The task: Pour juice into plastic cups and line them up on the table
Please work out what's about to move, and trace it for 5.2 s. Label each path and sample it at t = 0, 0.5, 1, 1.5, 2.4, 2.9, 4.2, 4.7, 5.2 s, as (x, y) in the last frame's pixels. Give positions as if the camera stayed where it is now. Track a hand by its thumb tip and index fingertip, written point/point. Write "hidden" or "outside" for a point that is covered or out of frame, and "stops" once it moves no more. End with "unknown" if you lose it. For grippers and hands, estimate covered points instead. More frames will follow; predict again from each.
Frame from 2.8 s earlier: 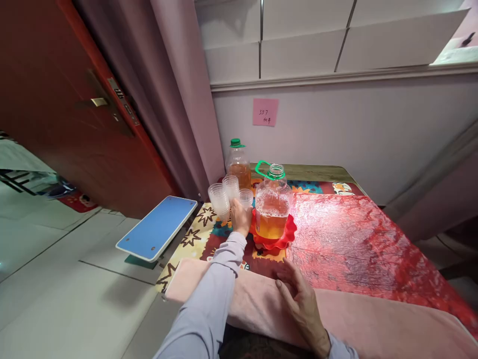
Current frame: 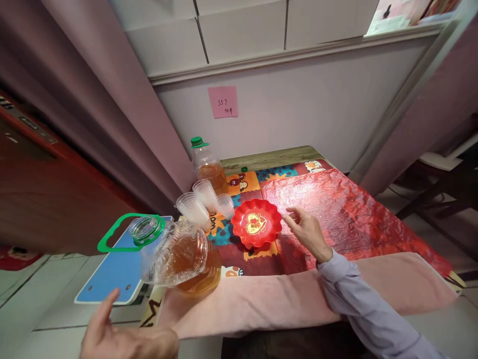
red scalloped bowl: (256, 223) (258, 222) (270, 220) (269, 225) stops
clear plastic cup: hidden hidden hidden hidden hidden hidden (222, 197) (266, 222) (269, 221)
right hand: (279, 216)/(281, 213) (281, 221)/(280, 215) (294, 220)/(291, 215) (292, 218)/(293, 216) (296, 213)/(298, 207) (296, 213)/(301, 203) (223, 202)/(225, 200) (271, 224)/(270, 224) (287, 245)/(287, 252)

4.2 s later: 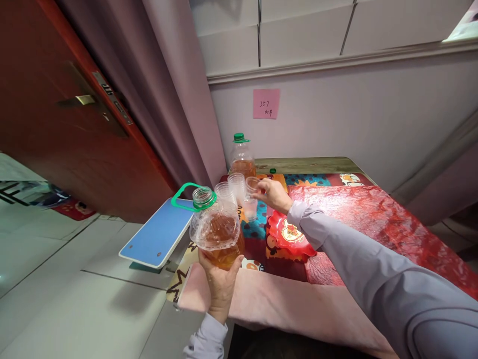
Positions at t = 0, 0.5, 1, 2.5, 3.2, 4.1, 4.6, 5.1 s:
open juice bottle with green handle: (217, 231) (218, 230) (219, 229) (219, 229) (219, 229) (227, 226) (250, 228) (254, 229)
clear plastic cup: (252, 189) (292, 223) stops
left hand: (241, 254)/(201, 242) (243, 253)/(198, 242) (304, 287)/(308, 285) (306, 189)/(313, 227) (219, 271)/(192, 262) (239, 248)/(211, 220) (256, 258)/(221, 219) (208, 239)/(213, 229)
right hand: (253, 194)/(255, 193) (297, 226)/(296, 225) (319, 248)/(316, 256) (354, 184)/(335, 217) (340, 245)/(336, 245) (281, 251)/(280, 229) (255, 266)/(263, 201) (261, 253)/(268, 205)

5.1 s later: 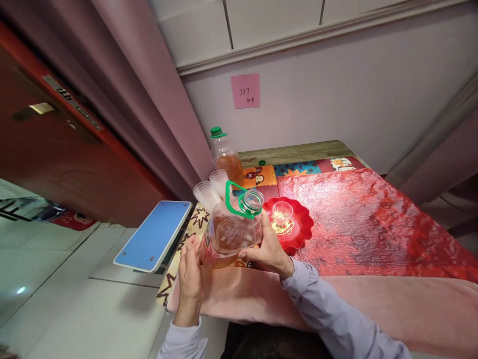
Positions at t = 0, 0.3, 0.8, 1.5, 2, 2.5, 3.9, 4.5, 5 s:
open juice bottle with green handle: (234, 230) (234, 229) (236, 230) (226, 236) stops
left hand: (188, 245)/(196, 232) (200, 238)/(216, 233) (201, 241)/(213, 229) (187, 249)/(200, 238) (179, 246)/(195, 234) (180, 243)/(192, 232) stops
right hand: (236, 258)/(247, 204) (242, 252)/(249, 206) (246, 252)/(249, 209) (240, 255)/(243, 218) (247, 239)/(249, 204) (255, 225)/(250, 204) (259, 217)/(250, 209) stops

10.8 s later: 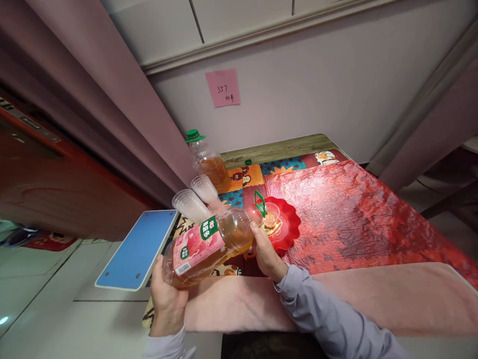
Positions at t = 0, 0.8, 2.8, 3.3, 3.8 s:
open juice bottle with green handle: (211, 244) (212, 245) (182, 248) (181, 251) (179, 252)
left hand: (162, 252)/(177, 241) (162, 252)/(177, 241) (206, 268)/(180, 261) (205, 268)/(181, 255) (205, 267)/(183, 254)
right hand: (250, 220)/(235, 221) (251, 219)/(236, 222) (268, 215)/(272, 199) (264, 224)/(267, 201) (265, 222)/(265, 204)

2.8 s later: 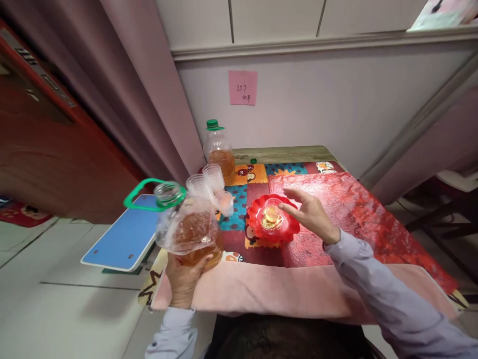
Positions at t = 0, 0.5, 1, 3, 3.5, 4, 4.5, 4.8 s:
clear plastic cup: (272, 213) (272, 212) (271, 215) (335, 162) (346, 170) stops
right hand: (278, 205)/(281, 193) (268, 217)/(272, 197) (270, 215)/(270, 199) (328, 161)/(338, 161) (341, 167)/(352, 168) (336, 155)/(351, 148) (239, 200)/(236, 202) (230, 208)/(227, 211)

